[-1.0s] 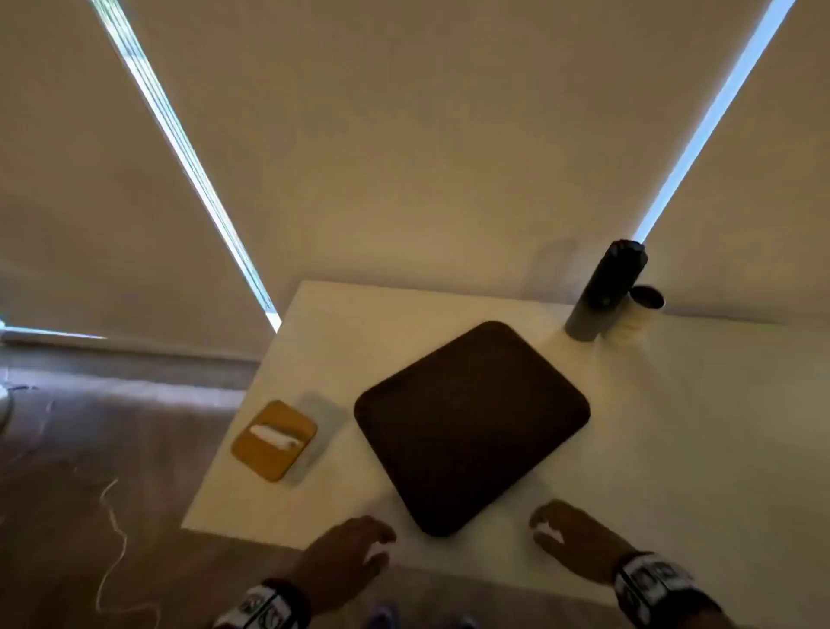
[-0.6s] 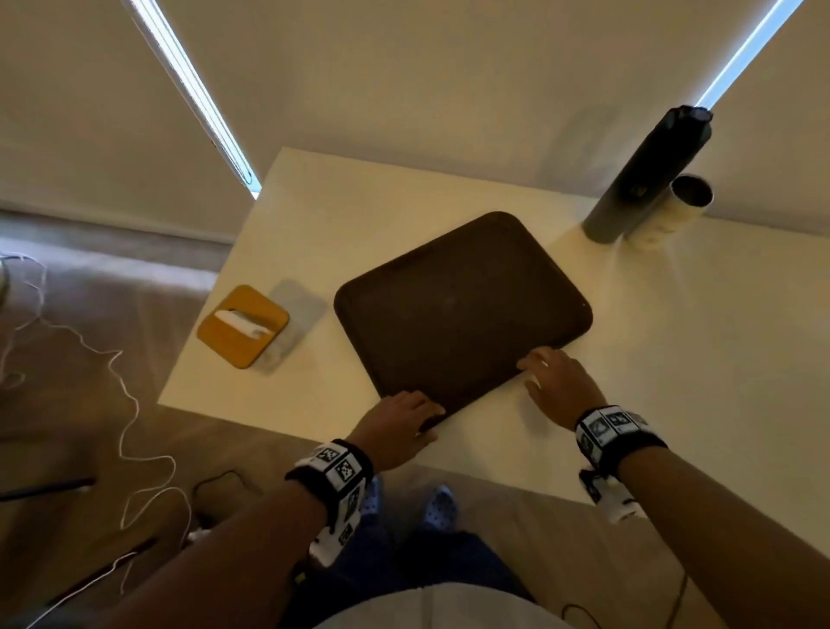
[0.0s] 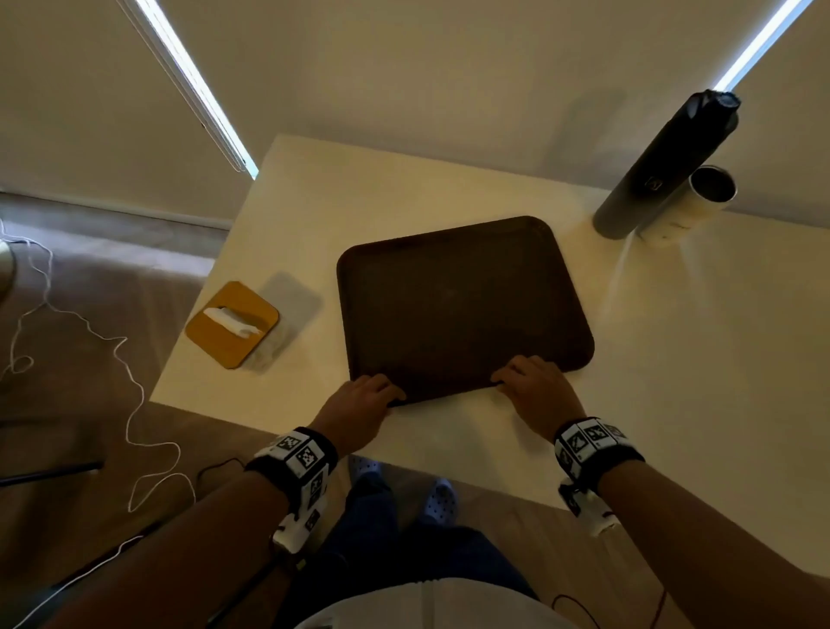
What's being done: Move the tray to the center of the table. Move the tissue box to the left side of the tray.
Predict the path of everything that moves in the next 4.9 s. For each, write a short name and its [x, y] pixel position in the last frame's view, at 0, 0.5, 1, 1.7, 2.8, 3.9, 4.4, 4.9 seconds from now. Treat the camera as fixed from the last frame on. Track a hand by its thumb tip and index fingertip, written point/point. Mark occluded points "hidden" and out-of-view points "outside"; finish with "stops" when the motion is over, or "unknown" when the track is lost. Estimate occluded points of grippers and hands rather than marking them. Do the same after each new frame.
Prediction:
dark brown tray: [462, 309] [457, 261] [452, 234] stops
tissue box with orange lid: [232, 324] [232, 324] [232, 324] [232, 324] [235, 308] [295, 158] [291, 156] [298, 161]
left hand: [388, 409]/[402, 394] [367, 325]/[386, 317] [364, 293]/[383, 287] [371, 295]/[382, 276] [224, 353]/[193, 287] [283, 188]/[266, 138] [262, 141]/[263, 129] [262, 145]/[283, 155]
right hand: [505, 392]/[499, 381] [469, 347]/[465, 337] [462, 316]/[458, 307] [457, 314]/[454, 303] [244, 336]/[272, 286] [300, 181]/[327, 152] [279, 186]/[346, 157] [263, 192]/[320, 177]

